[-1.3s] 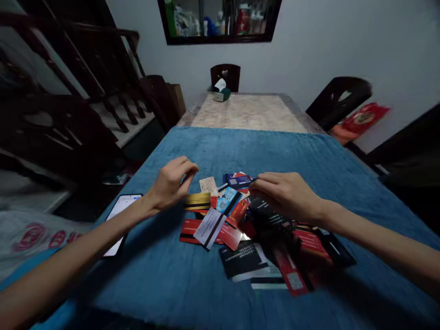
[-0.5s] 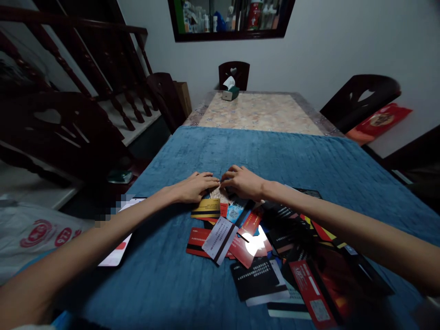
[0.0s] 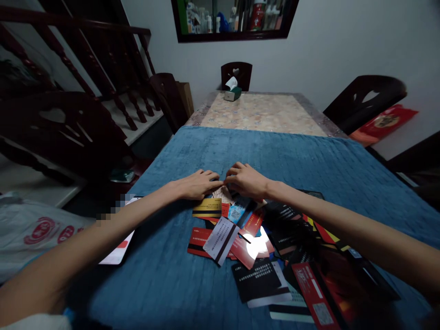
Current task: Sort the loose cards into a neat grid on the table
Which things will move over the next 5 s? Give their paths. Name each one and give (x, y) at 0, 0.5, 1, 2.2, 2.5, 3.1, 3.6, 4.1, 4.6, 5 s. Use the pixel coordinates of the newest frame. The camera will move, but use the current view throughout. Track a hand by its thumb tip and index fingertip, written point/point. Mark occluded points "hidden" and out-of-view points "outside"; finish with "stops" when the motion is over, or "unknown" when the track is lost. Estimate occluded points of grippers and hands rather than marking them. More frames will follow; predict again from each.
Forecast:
gold card: (207, 208) (206, 207) (212, 203) (218, 183) (218, 180) (232, 159) (239, 146) stops
left hand: (208, 192)/(223, 187) (203, 217)/(210, 203) unknown
right hand: (229, 188)/(225, 187) (217, 219)/(215, 205) (222, 208)/(217, 202) (234, 188)/(220, 177) (234, 187)/(219, 175) (240, 169)/(232, 153) (244, 154)/(243, 145) stops

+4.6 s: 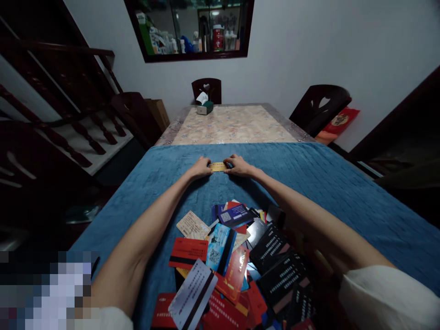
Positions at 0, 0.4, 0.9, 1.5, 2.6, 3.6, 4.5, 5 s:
white card with black stripe: (193, 296) (193, 296) (193, 296) (193, 296) (193, 295) (199, 268) (201, 250) (199, 250)
left hand: (210, 173)/(212, 167) (210, 172)/(213, 165) (203, 186)/(208, 175) (193, 254)/(201, 238) (196, 315)/(192, 286) (189, 281)/(195, 289) (183, 261)/(200, 245) (184, 257)/(200, 241)
right hand: (223, 172)/(223, 164) (223, 171)/(223, 164) (224, 173)/(221, 162) (209, 229)/(200, 226) (210, 308)/(197, 283) (214, 260)/(207, 260) (220, 247)/(204, 242) (214, 257)/(199, 240)

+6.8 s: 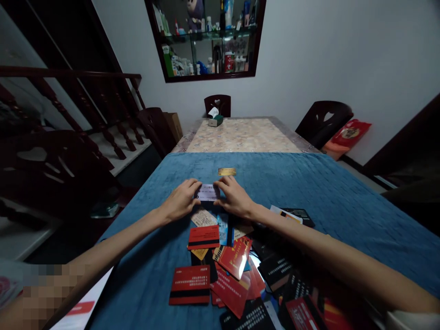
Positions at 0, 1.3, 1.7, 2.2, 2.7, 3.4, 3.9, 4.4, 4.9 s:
white card with black stripe: (208, 192) (206, 172) stops
right hand: (214, 202)/(211, 187) (212, 177)/(213, 172) (212, 177)/(213, 174) (214, 177)/(214, 173) (215, 189)/(212, 183) (210, 245)/(210, 227) (212, 250)/(214, 237) (215, 249)/(217, 240) (222, 233)/(211, 226)

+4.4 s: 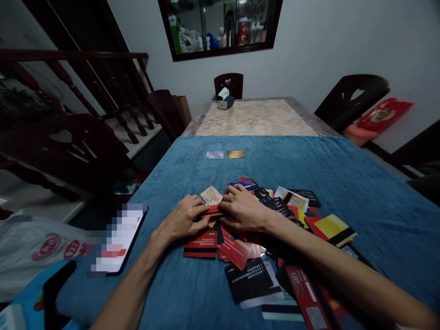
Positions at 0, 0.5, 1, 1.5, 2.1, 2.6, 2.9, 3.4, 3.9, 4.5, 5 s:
red card with black stripe: (212, 212) (214, 204) (212, 203) (212, 202) (212, 198) (214, 187) (225, 174) (233, 153) (234, 143) stops
left hand: (208, 215)/(213, 213) (202, 204)/(211, 201) (201, 204)/(212, 196) (200, 202)/(211, 194) (203, 199)/(212, 192) (205, 188)/(212, 180) (215, 182)/(219, 164) (224, 159)/(228, 149) (227, 149)/(228, 144) (227, 148)/(229, 147) unknown
right hand: (221, 219)/(223, 212) (227, 206)/(217, 200) (226, 206)/(211, 195) (224, 206)/(210, 194) (224, 200)/(213, 191) (229, 187)/(219, 182) (236, 180)/(229, 172) (239, 161)/(237, 151) (241, 149)/(238, 144) stops

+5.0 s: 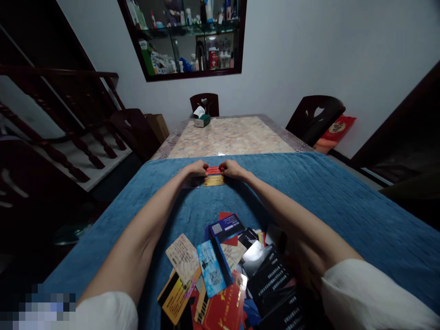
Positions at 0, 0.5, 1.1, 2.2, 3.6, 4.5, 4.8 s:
light blue card: (214, 266) (214, 266) (214, 266) (214, 266) (226, 296) (220, 268) (222, 263)
right hand: (223, 173)/(219, 171) (221, 173)/(219, 170) (221, 171)/(218, 168) (218, 252)/(208, 244) outside/(216, 288) (247, 272)/(223, 258) (247, 264)/(228, 257)

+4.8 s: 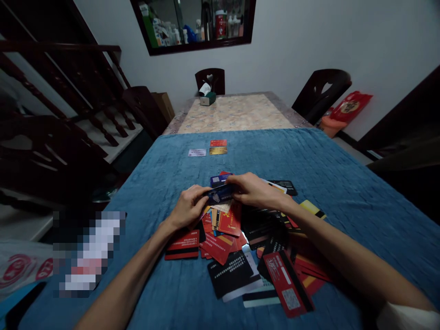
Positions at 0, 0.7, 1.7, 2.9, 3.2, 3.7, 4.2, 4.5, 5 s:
light blue card: (221, 194) (222, 195) (216, 193) (236, 155) (236, 143) stops
left hand: (207, 197)/(214, 192) (212, 197)/(215, 192) (209, 197)/(212, 187) (228, 162)/(233, 151) (230, 148)/(232, 142) (231, 145)/(231, 143) (230, 145)/(229, 145) stops
right hand: (237, 194)/(225, 192) (221, 187)/(214, 188) (226, 204)/(221, 187) (245, 161)/(239, 150) (243, 147)/(239, 140) (242, 144)/(239, 140) stops

